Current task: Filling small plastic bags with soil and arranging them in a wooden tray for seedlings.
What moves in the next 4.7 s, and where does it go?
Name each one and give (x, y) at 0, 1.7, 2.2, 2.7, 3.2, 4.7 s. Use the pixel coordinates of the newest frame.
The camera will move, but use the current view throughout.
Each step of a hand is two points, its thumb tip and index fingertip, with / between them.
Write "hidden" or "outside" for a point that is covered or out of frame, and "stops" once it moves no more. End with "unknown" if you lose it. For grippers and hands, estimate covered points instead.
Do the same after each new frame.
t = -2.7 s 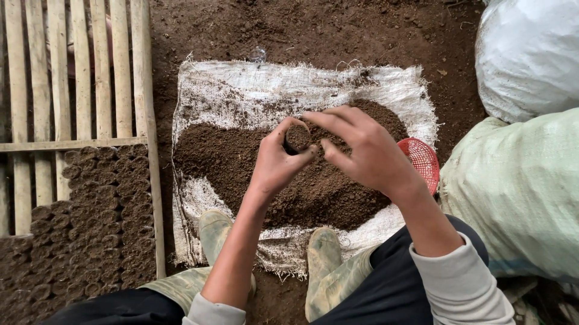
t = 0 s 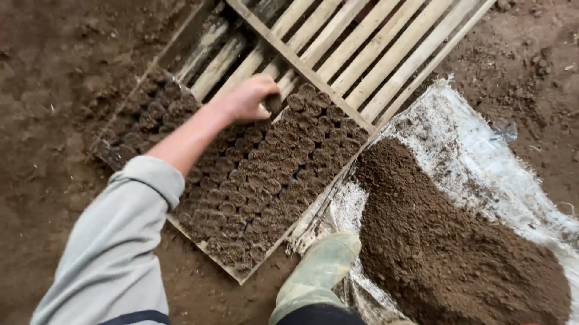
left hand: (264, 112)/(278, 96) (272, 111)/(273, 103) (270, 112)/(275, 99) (269, 91)/(265, 82) (322, 110)/(321, 108) (559, 241)/(555, 225)

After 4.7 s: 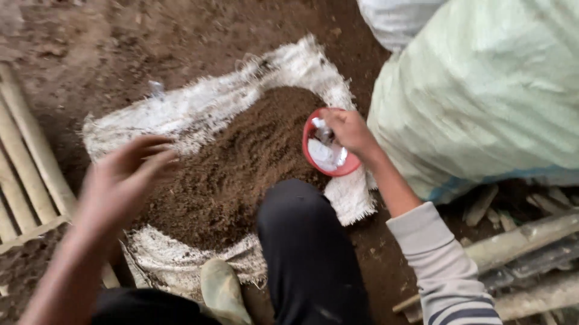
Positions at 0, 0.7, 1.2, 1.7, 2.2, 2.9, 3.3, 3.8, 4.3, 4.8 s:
small clear plastic bag: (322, 128) (268, 128) (324, 113) (373, 106) (370, 112) (226, 135) (209, 166) (208, 152) (221, 156) (219, 164)
small clear plastic bag: hidden (257, 137) (267, 148) (333, 135) (342, 142) hidden hidden hidden hidden hidden
left hand: (167, 159)/(172, 143) (241, 129)/(247, 129) (255, 131)/(259, 136) (329, 142)/(335, 132) (344, 145)/(343, 145) (225, 154)/(233, 162) (204, 170)/(213, 177) (226, 161)/(207, 133) (222, 160)/(223, 158) (216, 157)/(222, 160)
right hand: (324, 113)/(315, 122) (261, 96)/(267, 120) (309, 89)/(310, 93) (374, 110)/(372, 112) (366, 99)/(365, 101) (235, 105)/(224, 108) (214, 150)/(205, 150) (223, 150)/(226, 154) (220, 143)/(218, 147) (217, 144)/(216, 157)

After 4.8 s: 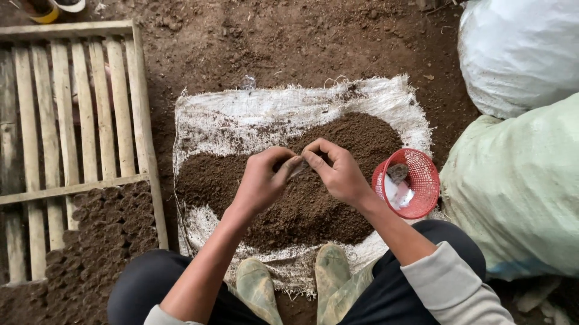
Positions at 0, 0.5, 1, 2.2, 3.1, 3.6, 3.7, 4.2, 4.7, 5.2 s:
small clear plastic bag: (300, 168) (303, 172) (304, 177) (295, 161) (310, 154) (314, 160) (313, 160) (309, 153) (311, 152) (315, 172)
left hand: (298, 160)/(302, 165) (301, 165)/(301, 168) (301, 165)/(301, 167) (291, 143)/(290, 153) (313, 158)/(312, 146) (310, 155)/(300, 160) (310, 159)/(300, 159) (307, 161)/(301, 156) (308, 159)/(306, 158) (309, 179)/(309, 177)
right hand: (307, 150)/(300, 161) (305, 157)/(297, 156) (306, 157)/(303, 166) (300, 158)/(305, 159) (319, 149)/(320, 159) (319, 147)/(321, 157) (318, 148)/(317, 156) (325, 141)/(323, 150) (326, 137)/(321, 141) (315, 157)/(311, 159)

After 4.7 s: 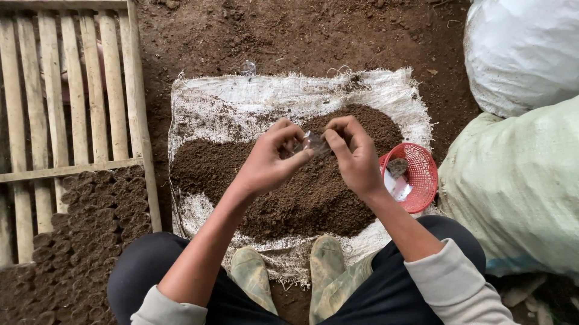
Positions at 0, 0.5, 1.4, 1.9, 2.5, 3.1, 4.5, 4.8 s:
small clear plastic bag: (314, 144) (318, 165) (325, 147) (329, 163) (322, 161) (330, 152) (298, 153) (297, 155)
left hand: (311, 151)/(309, 150) (311, 172)/(311, 170) (320, 153)/(318, 153) (321, 155)/(323, 156) (312, 148)/(314, 158) (324, 170)/(324, 160) (297, 179)/(297, 162) (294, 178)/(298, 161)
right hand: (330, 130)/(325, 133) (319, 149)/(315, 151) (328, 130)/(323, 147) (323, 141)/(316, 151) (319, 141)/(311, 151) (333, 131)/(324, 137) (303, 172)/(303, 157) (311, 175)/(310, 168)

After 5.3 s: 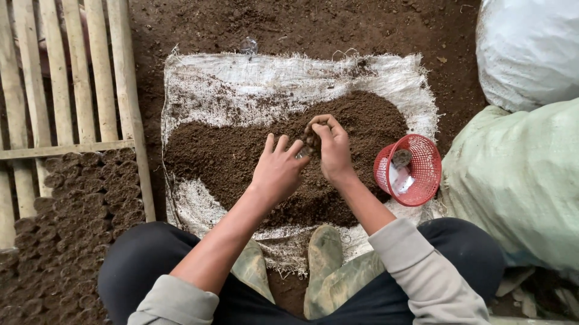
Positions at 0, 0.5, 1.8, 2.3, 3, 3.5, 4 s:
right hand: (315, 123)/(309, 126) (323, 113)/(311, 133) (306, 161)/(314, 139) (303, 174)/(303, 170) (325, 115)/(318, 122) (341, 113)/(319, 118) (322, 161)/(309, 151)

